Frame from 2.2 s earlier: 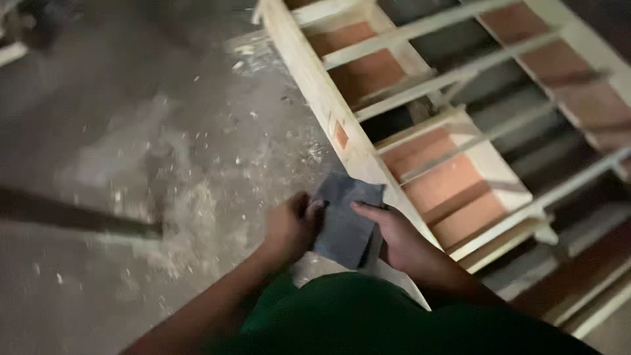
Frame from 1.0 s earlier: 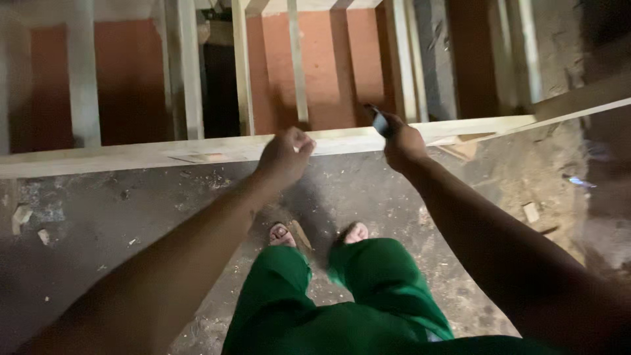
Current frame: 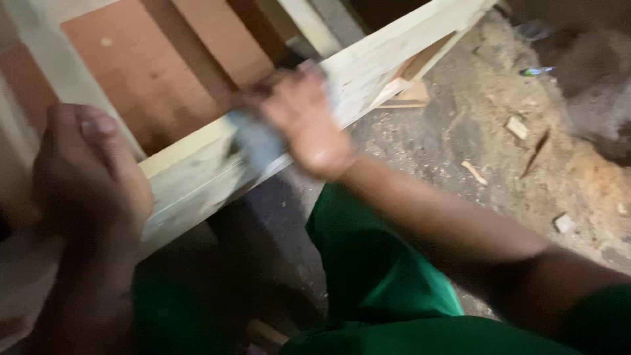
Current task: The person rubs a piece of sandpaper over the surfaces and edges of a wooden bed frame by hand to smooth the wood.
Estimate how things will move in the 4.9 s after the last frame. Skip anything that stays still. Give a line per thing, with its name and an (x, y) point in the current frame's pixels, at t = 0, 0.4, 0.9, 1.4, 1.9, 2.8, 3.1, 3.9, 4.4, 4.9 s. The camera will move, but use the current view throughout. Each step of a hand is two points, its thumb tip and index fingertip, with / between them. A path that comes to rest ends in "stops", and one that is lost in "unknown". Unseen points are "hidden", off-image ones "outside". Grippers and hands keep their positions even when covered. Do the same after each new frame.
folded gray sandpaper: (271, 123) (235, 120) (198, 113) (351, 19) outside outside outside (286, 126) (257, 64) (427, 7)
left hand: (101, 111)/(96, 119) (51, 155)/(76, 188) (31, 116)/(54, 144) (62, 41)/(92, 85) (91, 47)/(106, 96) (136, 14)/(138, 70) (134, 10)/(138, 63) (265, 77)/(232, 32) (201, 10)/(193, 6) (160, 8)/(149, 31)
right hand: (277, 123)/(235, 94) (257, 147)/(219, 122) (183, 188)/(161, 107) (293, 9)/outside outside outside outside (269, 23)/(280, 25) (201, 29)/(215, 13) outside

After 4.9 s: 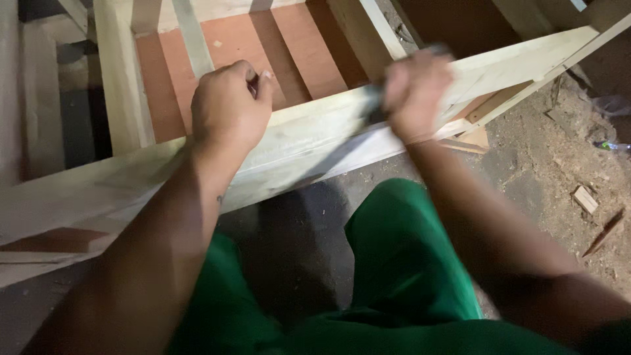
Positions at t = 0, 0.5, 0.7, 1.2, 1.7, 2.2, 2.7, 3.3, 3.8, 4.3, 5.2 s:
folded gray sandpaper: (404, 84) (482, 58) (492, 57) (492, 64) (490, 74) (512, 69) (523, 54) (490, 32) (324, 83) (313, 86) (120, 174)
left hand: (268, 75)/(256, 88) (285, 74)/(267, 94) (286, 73)/(268, 94) (287, 80)/(269, 100) (292, 83)/(275, 103) (296, 80)/(279, 98) (294, 73)/(278, 93) (271, 74)/(259, 96) (295, 88)/(261, 92) (285, 96)/(271, 82) (207, 148)/(152, 121)
right hand: (394, 67)/(399, 61) (476, 49)/(472, 52) (489, 48)/(514, 30) (493, 40)/(525, 52) (477, 37)/(523, 35) (505, 35)/(524, 52) (506, 36)/(519, 53) (470, 17)/(498, 22) (310, 97)/(374, 57) (315, 99)/(352, 53) (245, 56)/(260, 60)

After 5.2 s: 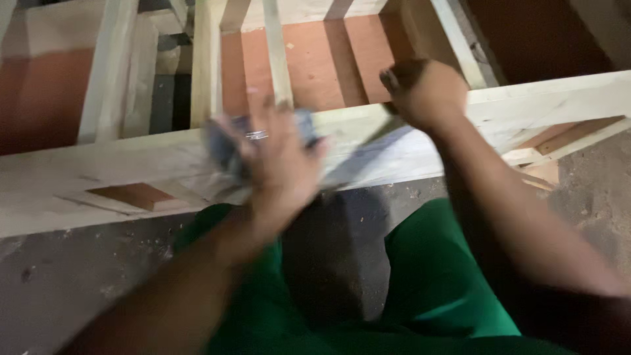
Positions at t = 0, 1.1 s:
folded gray sandpaper: (258, 140) (220, 125)
left hand: (326, 140)/(297, 107) (290, 136)/(268, 99)
right hand: (381, 77)/(388, 84) (331, 95)/(344, 115)

